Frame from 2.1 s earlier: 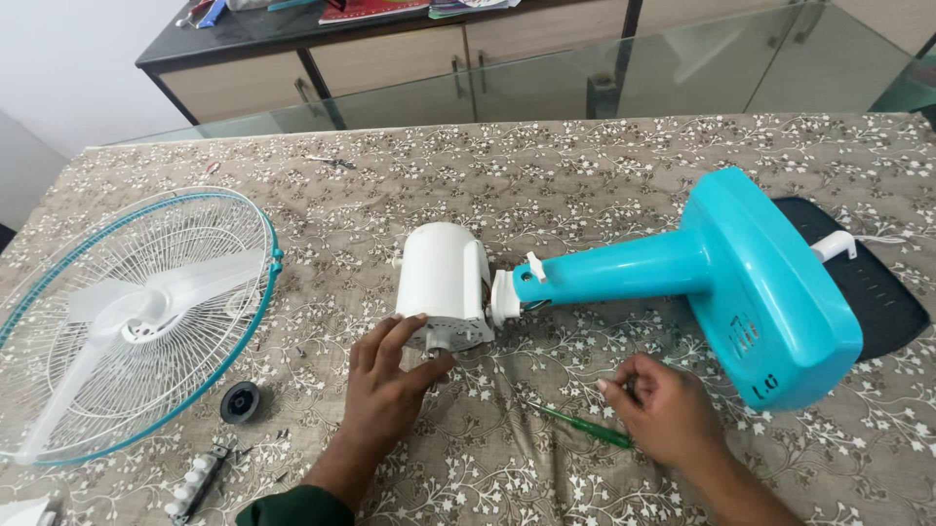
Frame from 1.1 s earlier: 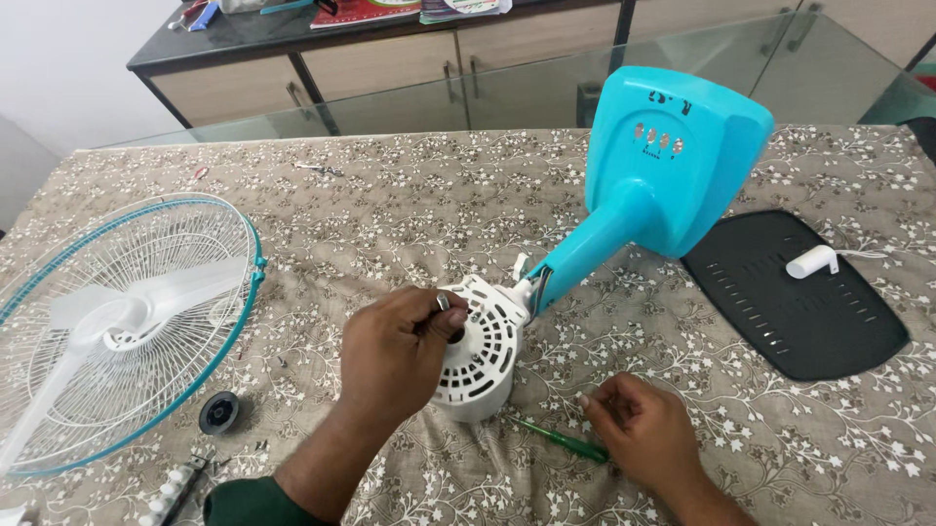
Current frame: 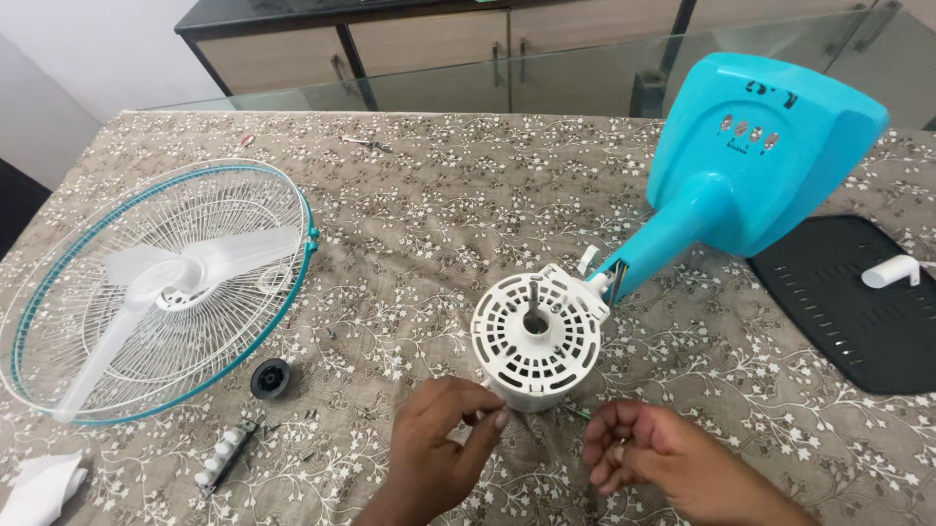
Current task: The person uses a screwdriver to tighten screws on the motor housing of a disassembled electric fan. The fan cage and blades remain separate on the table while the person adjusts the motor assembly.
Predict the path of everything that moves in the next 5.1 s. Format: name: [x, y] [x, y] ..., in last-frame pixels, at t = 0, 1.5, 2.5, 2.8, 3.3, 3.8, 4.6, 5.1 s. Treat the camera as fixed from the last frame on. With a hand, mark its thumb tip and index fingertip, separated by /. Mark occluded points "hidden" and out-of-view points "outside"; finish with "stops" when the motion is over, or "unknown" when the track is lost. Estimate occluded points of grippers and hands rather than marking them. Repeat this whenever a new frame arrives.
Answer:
turquoise fan body with white motor housing: [648, 248] [547, 196] [494, 220] [495, 222] [495, 214] [497, 218] [478, 225] [478, 226]
green-handled screwdriver: [625, 439] [625, 439] [625, 439] [625, 434] [634, 385] [656, 402] hidden hidden
left hand: [499, 412]/[494, 407] [539, 418]/[449, 310] [448, 390]/[421, 326] [462, 350]/[450, 309] [474, 333]/[491, 305] [508, 350]/[514, 339] [553, 354]/[533, 339] [561, 354]/[536, 345]
right hand: [616, 453]/[591, 438] [561, 204]/[539, 236] [606, 377]/[621, 371] [621, 445]/[627, 424] [599, 398]/[625, 354] [480, 436]/[538, 299] [526, 439]/[557, 289] [530, 455]/[562, 291]

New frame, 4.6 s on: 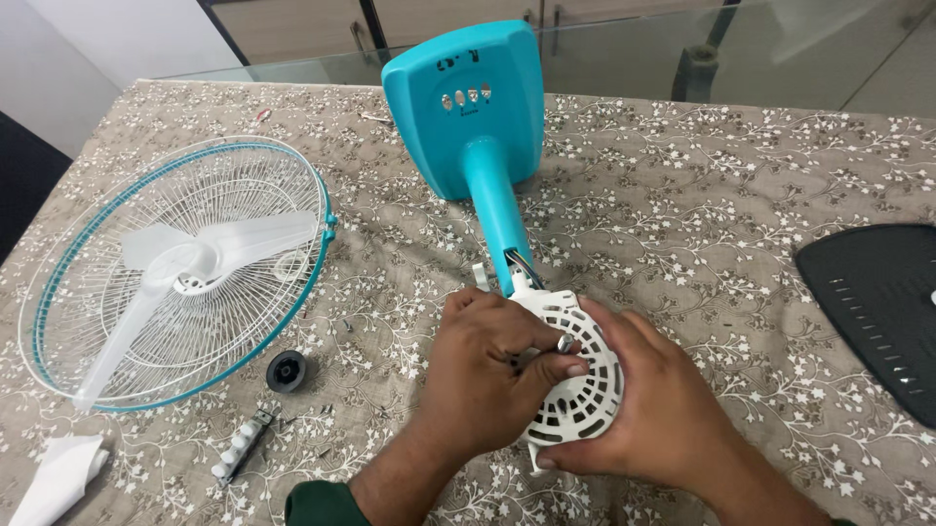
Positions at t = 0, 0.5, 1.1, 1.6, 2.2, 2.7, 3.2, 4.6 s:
left hand: [580, 370]/[559, 352] [589, 370]/[561, 358] [590, 363]/[572, 354] [577, 334]/[554, 334] [547, 360]/[592, 348] [566, 363]/[580, 349] [573, 359]/[583, 347] [578, 349]/[578, 351]
right hand: [546, 456]/[586, 293] [551, 474]/[591, 295] [557, 481]/[591, 290] [567, 455]/[605, 296] [569, 447]/[597, 301] [568, 449]/[602, 307] [559, 442]/[603, 313] [683, 353]/[649, 339]

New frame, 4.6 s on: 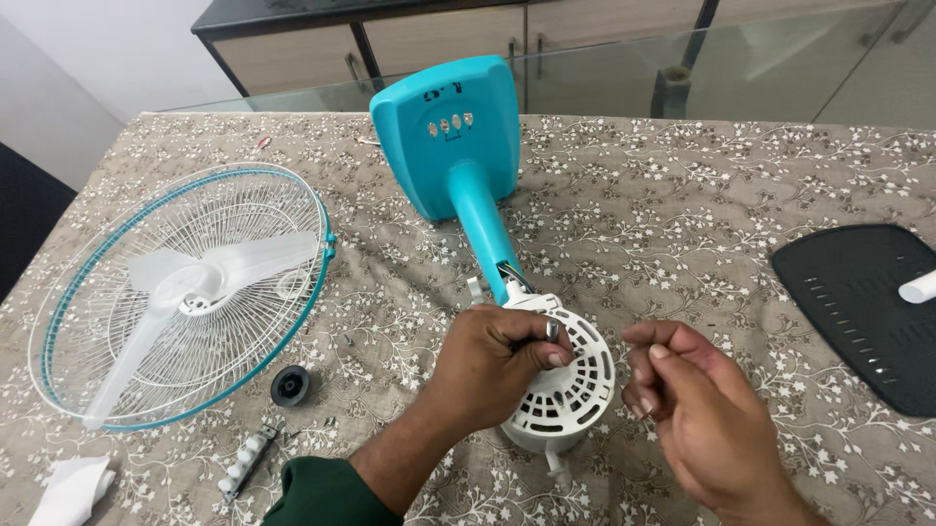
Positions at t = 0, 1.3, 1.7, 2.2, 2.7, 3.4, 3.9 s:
left hand: [564, 352]/[564, 354] [569, 355]/[568, 360] [587, 341]/[584, 353] [589, 351]/[581, 358] [579, 353]/[573, 360] [580, 342]/[571, 360] [582, 346]/[574, 351]
right hand: [663, 352]/[631, 341] [655, 355]/[640, 358] [579, 445]/[649, 378] [525, 430]/[587, 324] [595, 426]/[646, 406] [651, 359]/[652, 349] [580, 393]/[574, 379]

